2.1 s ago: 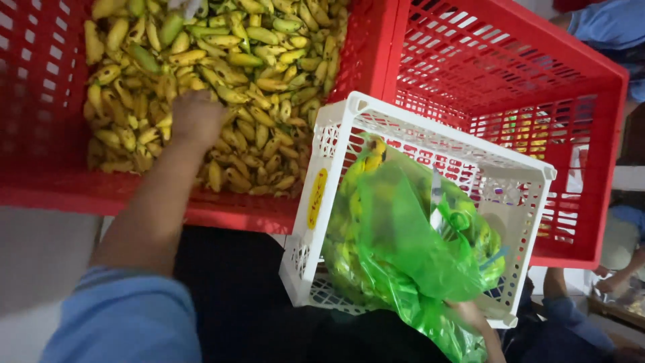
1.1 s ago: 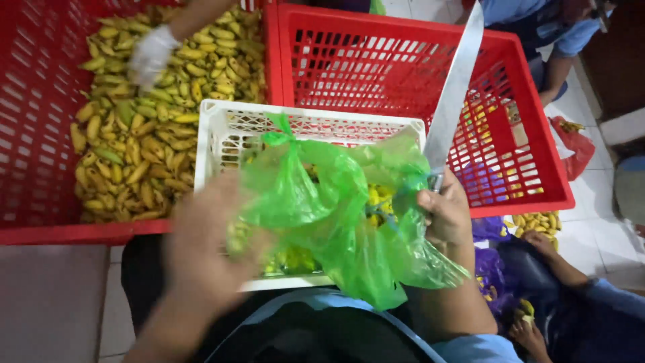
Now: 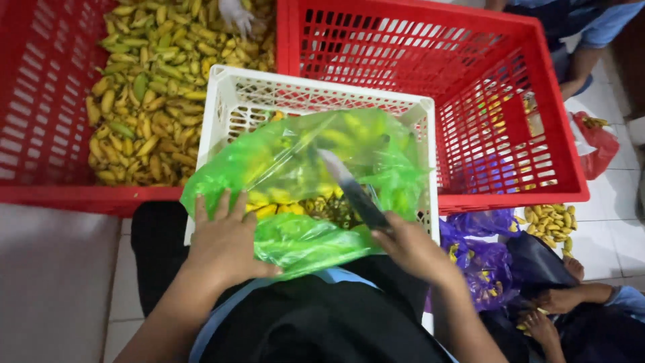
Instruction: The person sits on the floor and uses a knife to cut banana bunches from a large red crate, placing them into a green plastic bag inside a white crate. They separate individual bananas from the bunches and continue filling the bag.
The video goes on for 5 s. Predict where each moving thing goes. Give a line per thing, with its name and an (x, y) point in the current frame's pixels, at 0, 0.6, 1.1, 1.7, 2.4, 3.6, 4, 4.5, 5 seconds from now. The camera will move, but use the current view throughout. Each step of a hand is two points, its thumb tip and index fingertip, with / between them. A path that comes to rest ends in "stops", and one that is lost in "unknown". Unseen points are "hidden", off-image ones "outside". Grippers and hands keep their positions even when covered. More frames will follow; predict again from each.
green plastic bag: (307, 192) (333, 192) (327, 196) (321, 187) stops
large kitchen knife: (356, 195) (420, 164) (466, 172) (454, 177) (448, 177) (448, 183) (448, 178) stops
banana bunch on a stalk: (333, 146) (333, 146) (333, 146) (343, 156) (342, 160) (347, 164) (338, 166) (337, 158) (348, 149)
left hand: (280, 273)/(251, 220) (356, 285)/(361, 261) (365, 159)/(356, 155) (372, 177)/(374, 173) (377, 176)/(374, 172) (361, 169)/(366, 153) (372, 171)/(369, 175) (366, 171)/(369, 165) (359, 177)/(367, 168)
right hand: (374, 237)/(382, 225) (411, 207)/(417, 202) (439, 210)/(439, 203) (427, 211)/(430, 207) (420, 210)/(426, 208) (418, 213)/(426, 211) (417, 211)/(425, 207) (411, 211)/(421, 208) (412, 213)/(421, 212)

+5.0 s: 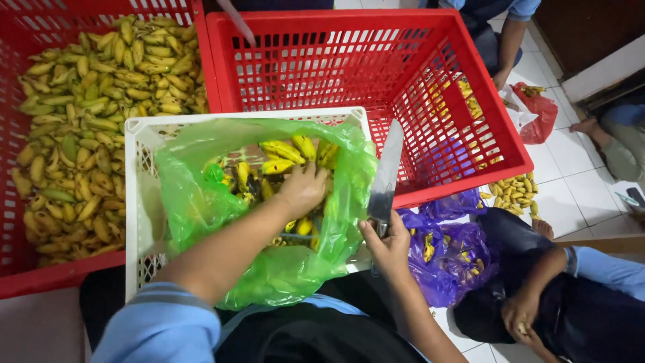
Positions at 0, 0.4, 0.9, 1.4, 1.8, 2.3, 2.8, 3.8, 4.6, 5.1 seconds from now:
large kitchen knife: (386, 182) (391, 183) (385, 180) (335, 153) (299, 237) stops
banana bunch on a stalk: (297, 164) (298, 170) (272, 151) (230, 164) (242, 193) (247, 184) (222, 176) (230, 197) (237, 195) (214, 178)
single yellow banana: hidden hidden (285, 170) (261, 171) (277, 196) (280, 232) (262, 263) (285, 207) (285, 207) hidden
left hand: (313, 190)/(318, 180) (296, 206)/(306, 183) (236, 156)/(236, 130) (195, 178)/(203, 165) (228, 226)/(229, 201) (237, 212)/(228, 183) (207, 206)/(196, 180) (219, 227)/(227, 197) (213, 218)/(227, 196) (162, 189)/(186, 172)
right hand: (362, 221)/(371, 218) (364, 222)/(373, 218) (366, 229)/(374, 214) (341, 203)/(348, 198) (311, 179)/(309, 149) (292, 251)/(292, 225) (280, 275)/(279, 250) (264, 255)/(256, 242) (284, 244)/(290, 217) (330, 208)/(334, 197)

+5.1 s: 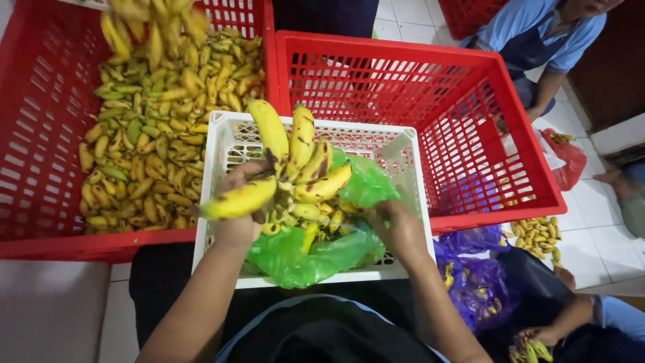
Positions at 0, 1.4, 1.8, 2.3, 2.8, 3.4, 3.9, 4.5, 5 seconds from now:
banana bunch on a stalk: (284, 173) (257, 179) (267, 193) (281, 200) (320, 215) (323, 226) (321, 200) (317, 200) (313, 196)
single yellow banana: (324, 186) (357, 172) (195, 59) hidden hidden hidden hidden hidden hidden
brown-spotted yellow banana: hidden hidden hidden hidden (316, 197) (353, 232) (345, 231) (350, 217) (340, 230)
left hand: (242, 176)/(260, 165) (265, 211)/(259, 187) (265, 230)/(270, 210) (271, 236)/(271, 202) (304, 254)/(301, 218) (310, 250)/(319, 221) (310, 226)/(306, 199) (311, 225)/(305, 202) (309, 222)/(298, 201)
right hand: (373, 219)/(376, 209) (377, 182)/(346, 180) (268, 89)/(258, 62) (316, 186)/(300, 169) (345, 182)/(338, 152) (353, 248)/(353, 217) (335, 248)/(355, 239) (353, 230)/(353, 208) (333, 246)/(349, 228)

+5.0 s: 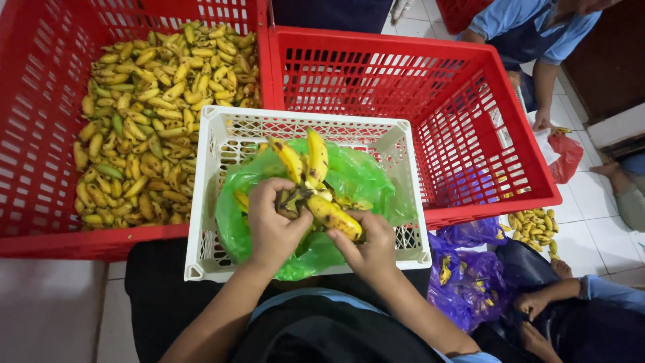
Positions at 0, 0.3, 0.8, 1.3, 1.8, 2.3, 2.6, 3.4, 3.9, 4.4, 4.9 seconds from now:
large kitchen knife: (368, 221) (368, 221) (368, 221) (368, 221) (368, 221) (368, 221) (368, 221) hidden hidden (366, 221) (387, 210)
banana bunch on a stalk: (306, 184) (312, 184) (315, 184) (314, 182) (317, 188) (281, 164) (305, 183) (271, 164) (277, 169) (293, 174) (320, 192)
brown-spotted yellow banana: (334, 216) (340, 216) (343, 227) (346, 213) (341, 230) (390, 215) (358, 157) hidden hidden hidden hidden
short yellow banana: hidden hidden hidden hidden hidden (304, 190) (319, 216) (325, 207) (347, 199) hidden hidden
left hand: (304, 209)/(292, 187) (310, 213)/(300, 190) (313, 213)/(303, 191) (315, 212)/(307, 194) (315, 216)/(311, 199) (277, 192)/(262, 169) (299, 212)/(289, 189) (268, 188)/(252, 168) (265, 193)/(255, 169) (270, 193)/(264, 161) (300, 222)/(307, 202)
right hand: (328, 232)/(343, 214) (348, 226)/(345, 235) (360, 222)/(360, 250) (348, 229)/(360, 204) (357, 237)/(348, 246) (402, 221)/(377, 220) (367, 173)/(358, 160) (334, 212)/(315, 210) (354, 202)/(352, 185) (378, 234)/(376, 217) (392, 245)/(401, 219)

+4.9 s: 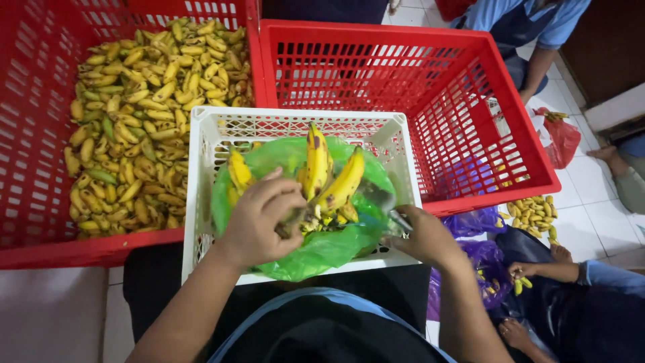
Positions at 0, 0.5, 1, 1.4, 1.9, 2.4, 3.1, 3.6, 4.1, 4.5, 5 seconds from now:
large kitchen knife: (385, 205) (354, 194) (319, 219) (317, 228) (316, 231) (295, 223) (329, 182) (351, 183) (315, 231) (303, 234) (304, 202)
banana bunch on a stalk: (317, 190) (320, 190) (310, 202) (313, 205) (313, 207) (308, 213) (289, 204) (293, 175) (297, 204) (297, 211) (283, 227)
left hand: (298, 221)/(305, 200) (302, 215)/(303, 193) (297, 234)/(292, 202) (295, 243)/(287, 209) (294, 246)/(279, 212) (286, 250)/(275, 216) (271, 235)/(258, 202) (280, 198)/(274, 176) (289, 247)/(274, 212) (289, 257)/(268, 229) (283, 254)/(269, 221)
right hand: (392, 240)/(399, 213) (386, 244)/(371, 238) (352, 261)/(354, 249) (351, 269)/(355, 257) (348, 274)/(357, 258) (327, 261)/(338, 252) (343, 232)/(341, 227) (364, 231)/(355, 230) (350, 265)/(356, 251) (343, 266)/(357, 259) (329, 245)/(331, 232)

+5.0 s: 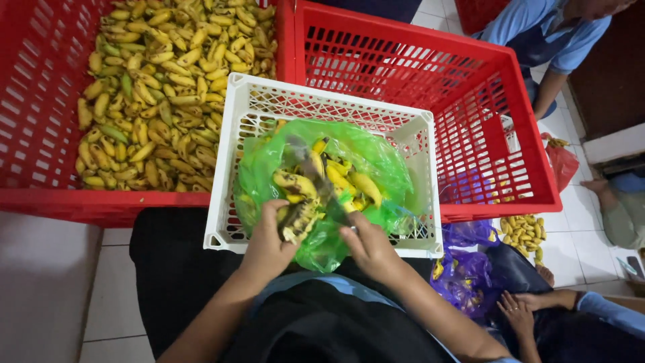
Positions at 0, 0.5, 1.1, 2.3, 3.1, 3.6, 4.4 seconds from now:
large kitchen knife: (322, 187) (364, 181) (321, 214) (295, 238) (257, 221) (256, 216) (406, 151)
banana bunch on a stalk: (299, 209) (313, 188) (303, 211) (285, 231) (274, 235) (269, 231) (319, 176)
left hand: (296, 236)/(286, 201) (300, 221)/(296, 178) (273, 258)/(287, 217) (268, 264)/(262, 246) (266, 270)/(256, 248) (255, 271)/(245, 242) (305, 185)/(317, 150)
right hand: (343, 231)/(345, 220) (377, 228)/(371, 225) (358, 250)/(361, 243) (334, 269)/(343, 255) (297, 252)/(310, 239) (294, 252)/(307, 240) (412, 191)/(418, 172)

